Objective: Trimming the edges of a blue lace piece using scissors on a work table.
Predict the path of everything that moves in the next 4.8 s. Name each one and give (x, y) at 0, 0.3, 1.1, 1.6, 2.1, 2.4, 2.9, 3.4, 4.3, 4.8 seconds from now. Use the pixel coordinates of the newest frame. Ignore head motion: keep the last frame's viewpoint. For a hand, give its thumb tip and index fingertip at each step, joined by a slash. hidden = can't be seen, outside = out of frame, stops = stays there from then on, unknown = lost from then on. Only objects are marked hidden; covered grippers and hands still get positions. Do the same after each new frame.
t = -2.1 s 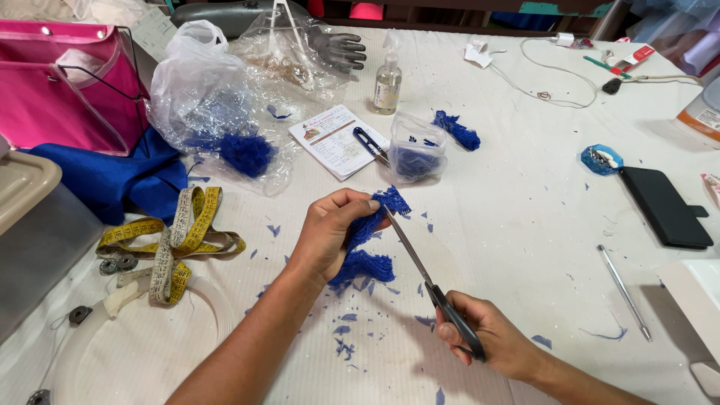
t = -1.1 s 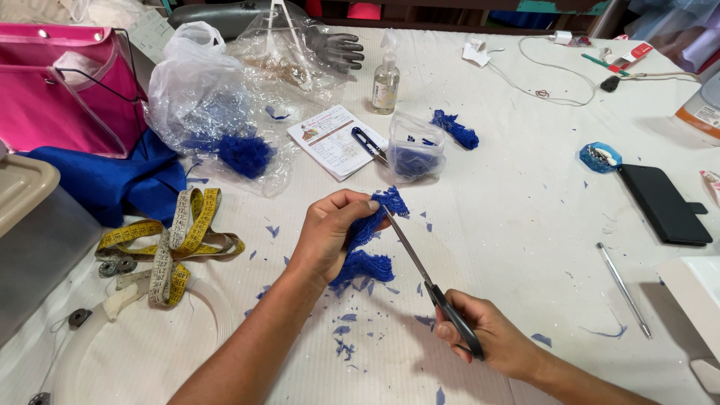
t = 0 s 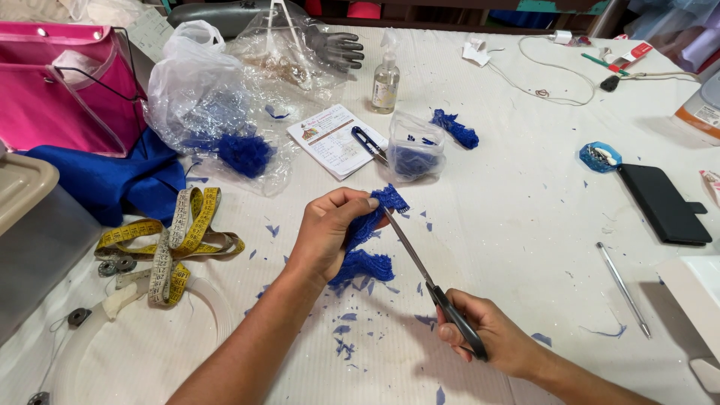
long blue lace strip: (361, 231) (360, 231) (362, 231) (361, 231) (362, 231) (361, 231) (361, 230) (379, 268) (388, 263) (389, 267)
large black-handled scissors: (433, 289) (433, 290) (432, 289) (432, 289) (432, 289) (432, 289) (435, 289) (459, 204) (478, 188) (471, 206)
left hand: (377, 203)/(374, 201) (375, 201)/(373, 201) (377, 205)/(375, 203) (378, 205)/(374, 203) (378, 203)/(372, 202) (377, 205)/(373, 203) (374, 202)/(374, 204) (408, 258)/(413, 252) (400, 245)/(409, 237) (399, 246)/(417, 235)
right hand: (435, 325)/(441, 327) (433, 326)/(441, 327) (432, 324)/(441, 327) (431, 324)/(440, 328) (432, 324)/(442, 327) (431, 325)/(442, 328) (434, 326)/(442, 326) (420, 260)/(426, 235) (433, 252)/(447, 225) (432, 270)/(442, 243)

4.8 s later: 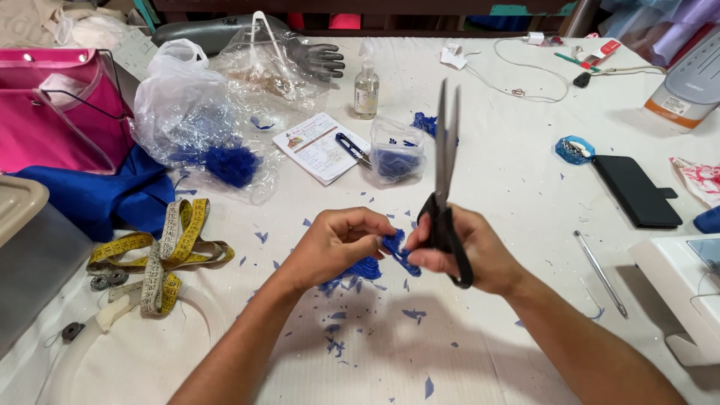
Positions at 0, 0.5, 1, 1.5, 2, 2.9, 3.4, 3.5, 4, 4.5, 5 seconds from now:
long blue lace strip: (369, 263) (359, 266) (368, 286) (371, 279) (366, 283) (357, 290) stops
large black-handled scissors: (442, 200) (441, 196) (414, 207) (413, 212) (403, 219) (462, 356) (440, 340) (440, 340) (438, 336) stops
left hand: (378, 242)/(395, 231) (385, 215)/(388, 244) (382, 284)/(387, 252) (363, 292)/(365, 275) (363, 280)/(365, 277) (357, 270)/(354, 274) stops
right hand: (409, 262)/(417, 237) (408, 255)/(419, 232) (388, 273)/(399, 250) (386, 274)/(398, 251) (382, 281)/(393, 259) (469, 393)/(485, 400) (446, 379)/(460, 384) (444, 379)/(461, 384) (444, 378)/(461, 379) stops

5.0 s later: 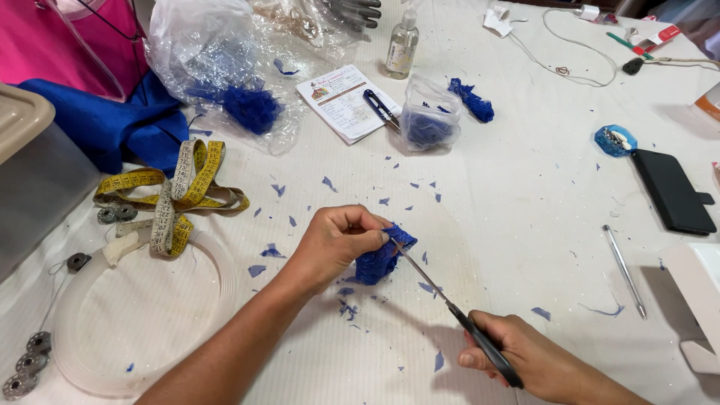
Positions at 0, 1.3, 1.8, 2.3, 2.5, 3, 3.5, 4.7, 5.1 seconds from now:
long blue lace strip: (378, 260) (379, 260) (379, 260) (378, 261) (379, 261) (379, 261) (379, 261) (396, 237) (434, 233)
large black-handled scissors: (453, 308) (461, 314) (459, 313) (457, 311) (458, 311) (458, 311) (460, 311) (563, 252) (563, 252)
left hand: (385, 236)/(383, 242) (386, 234)/(384, 239) (388, 236)/(386, 241) (386, 236)/(386, 240) (386, 236)/(386, 240) (387, 238)/(386, 241) (387, 235)/(386, 240) (411, 219)/(412, 227) (371, 233)/(375, 232)
right hand: (454, 355)/(478, 355) (463, 363)/(485, 358) (462, 361)/(486, 356) (458, 359)/(483, 355) (458, 358)/(483, 355) (460, 362)/(486, 355) (461, 365)/(491, 353) (438, 218)/(425, 234) (512, 239)/(503, 240)

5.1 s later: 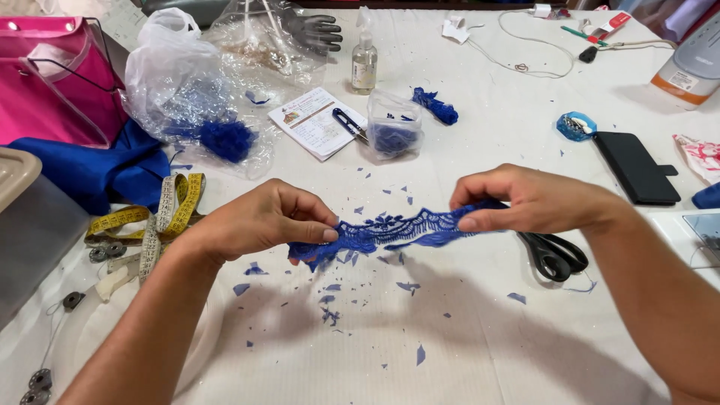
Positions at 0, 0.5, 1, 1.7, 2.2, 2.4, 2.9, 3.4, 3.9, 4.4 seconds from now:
long blue lace strip: (391, 230) (416, 227) (390, 244) (372, 232) (360, 235) (356, 235) (351, 233) (370, 232) stops
left hand: (333, 236)/(338, 235) (339, 238)/(335, 247) (351, 255)/(353, 253) (344, 246)/(343, 243) (341, 243)/(337, 239) (333, 240)/(329, 237) (284, 204)/(277, 198) (294, 207)/(304, 193) (445, 328)/(488, 331) (475, 333)/(535, 325)
right hand: (461, 226)/(457, 228) (511, 209)/(515, 214) (441, 230)/(442, 224) (385, 276)/(382, 258) (385, 270)/(366, 253) (387, 271)/(365, 253) (389, 273)/(366, 255) (435, 238)/(420, 231) (427, 249)/(408, 240) (509, 241)/(480, 219)

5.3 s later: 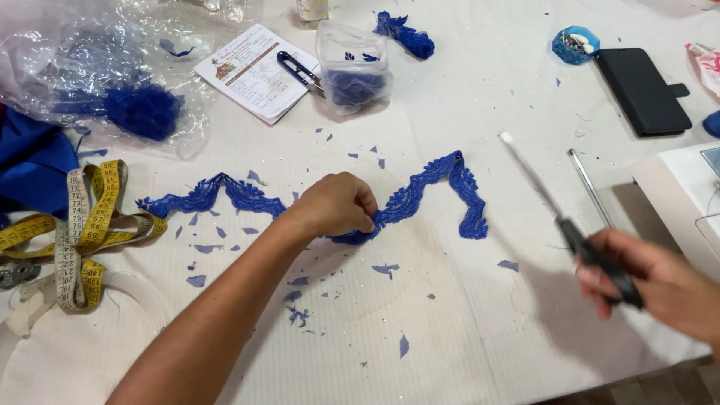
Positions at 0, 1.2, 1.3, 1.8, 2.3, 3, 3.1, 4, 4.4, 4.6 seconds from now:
large black-handled scissors: (566, 227) (431, 288) (433, 288) (435, 288) (428, 283) (410, 265) (407, 263) (397, 255) stops
left hand: (368, 230)/(373, 222) (366, 211)/(362, 208) (366, 213)/(364, 210) (366, 217)/(362, 197) (368, 221)/(366, 197) (367, 223)/(361, 195) (367, 223)/(360, 195) (367, 223)/(360, 186) stops
right hand: (585, 276)/(582, 272) (449, 324)/(444, 339) (451, 325)/(448, 339) (450, 334)/(450, 337) (446, 324)/(443, 334) (427, 301)/(425, 314) (422, 301)/(435, 316) (415, 300)/(423, 305) (420, 286)/(417, 303) (422, 286)/(422, 301)

